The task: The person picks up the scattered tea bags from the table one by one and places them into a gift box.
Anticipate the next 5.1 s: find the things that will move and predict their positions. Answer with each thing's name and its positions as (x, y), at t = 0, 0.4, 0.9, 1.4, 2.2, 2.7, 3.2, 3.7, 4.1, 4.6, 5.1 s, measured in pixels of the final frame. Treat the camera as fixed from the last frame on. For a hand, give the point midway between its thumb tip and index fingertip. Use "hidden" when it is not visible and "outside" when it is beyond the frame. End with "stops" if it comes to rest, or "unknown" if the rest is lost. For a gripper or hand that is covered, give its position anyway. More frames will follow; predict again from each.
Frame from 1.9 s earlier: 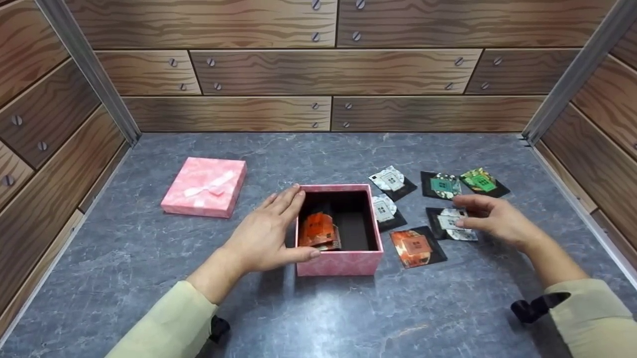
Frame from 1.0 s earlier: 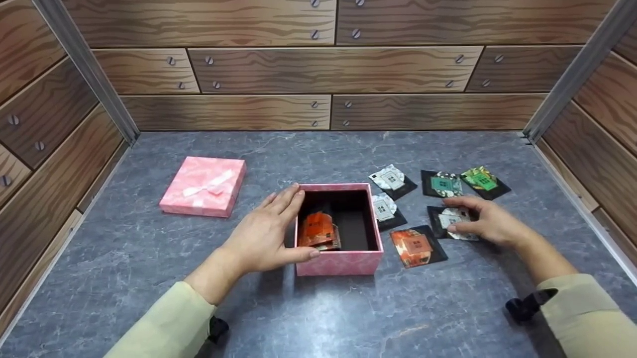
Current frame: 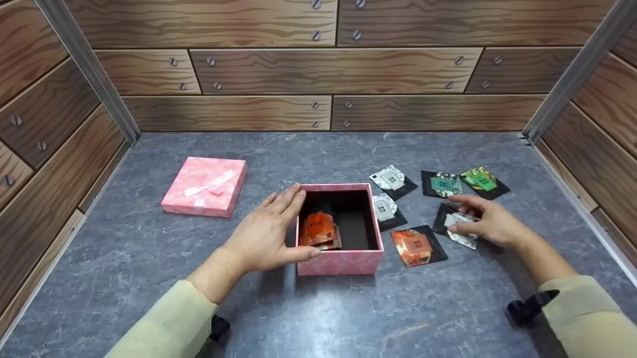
white and black tea bag: (456, 226) (460, 225) (471, 223) (462, 200) (359, 195) (330, 213) (317, 219) (317, 224) stops
right hand: (454, 217) (457, 214) (473, 217) (471, 194) (375, 191) (344, 208) (329, 214) (330, 222) (329, 226) (336, 212) (398, 177)

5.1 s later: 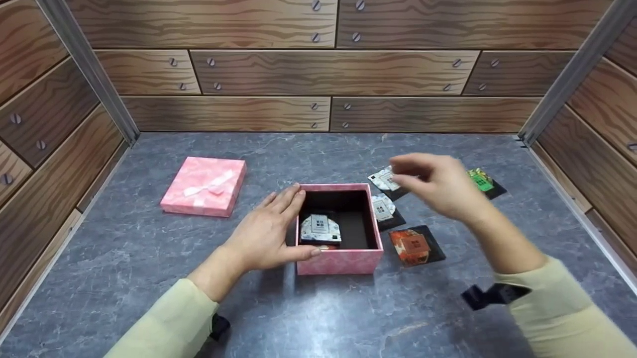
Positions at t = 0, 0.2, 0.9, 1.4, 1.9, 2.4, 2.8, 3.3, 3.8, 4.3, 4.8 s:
bright green tea bag: (485, 183) (485, 183) (485, 183) (482, 182) (481, 182) (474, 190) (474, 190) (477, 189) (480, 193) (483, 194) (458, 177)
right hand: (397, 177) (425, 177) (490, 181) (494, 185) (489, 192) (490, 200) (489, 188) (489, 189) (485, 193) (491, 193) (473, 178)

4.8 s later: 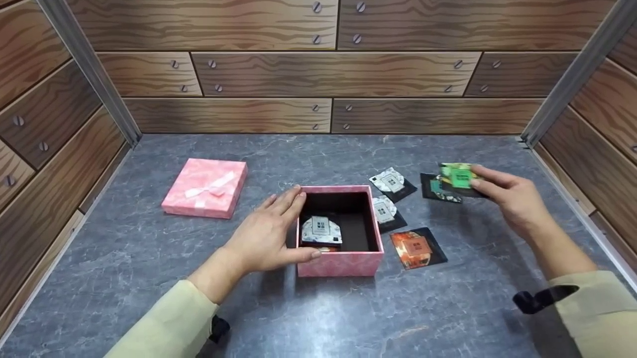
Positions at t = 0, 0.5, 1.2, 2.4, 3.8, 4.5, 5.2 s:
bright green tea bag: (459, 179) (389, 189) (334, 212) (320, 222) (324, 228) stops
right hand: (475, 180) (407, 189) (351, 212) (333, 226) (369, 189) (455, 171) (458, 182)

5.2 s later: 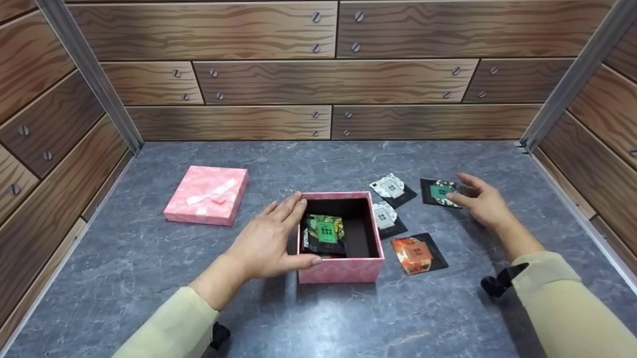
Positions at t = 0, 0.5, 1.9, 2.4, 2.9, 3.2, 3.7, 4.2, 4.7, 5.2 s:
teal and black tea bag: (441, 193) (441, 192) (443, 195) (447, 194) (454, 183) (425, 172) (348, 211) (327, 229) (322, 230) (319, 231)
right hand: (458, 188) (455, 189) (451, 197) (458, 195) (467, 179) (439, 171) (365, 208) (342, 224) (339, 233) (334, 233)

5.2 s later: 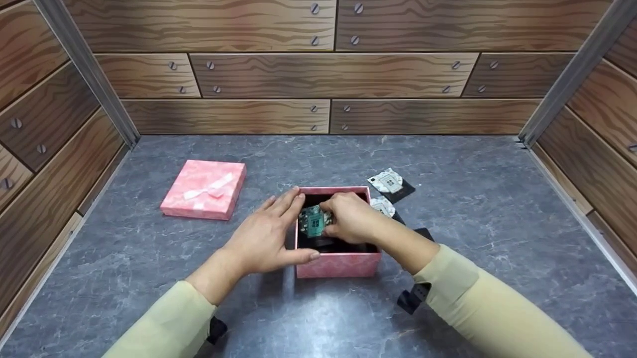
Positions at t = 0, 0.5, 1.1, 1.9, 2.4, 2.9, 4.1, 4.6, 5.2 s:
orange and black tea bag: (422, 236) (422, 236) (422, 236) (422, 236) (422, 236) (422, 236) (419, 252) stops
right hand: (332, 227) (331, 223) (334, 221) (366, 193) (419, 204) (422, 229) (418, 237) stops

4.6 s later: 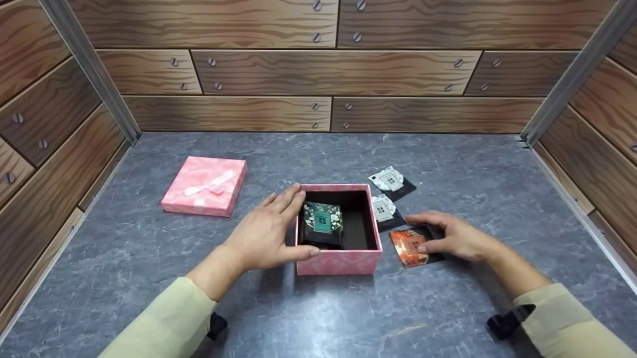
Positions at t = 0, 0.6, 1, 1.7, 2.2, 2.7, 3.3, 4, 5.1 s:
orange and black tea bag: (416, 246) (417, 245) (423, 243) (424, 230) (408, 197) (356, 201) (332, 213) (319, 222) (320, 222)
right hand: (419, 237) (418, 237) (423, 236) (435, 226) (417, 196) (369, 200) (342, 215) (334, 229) (337, 227)

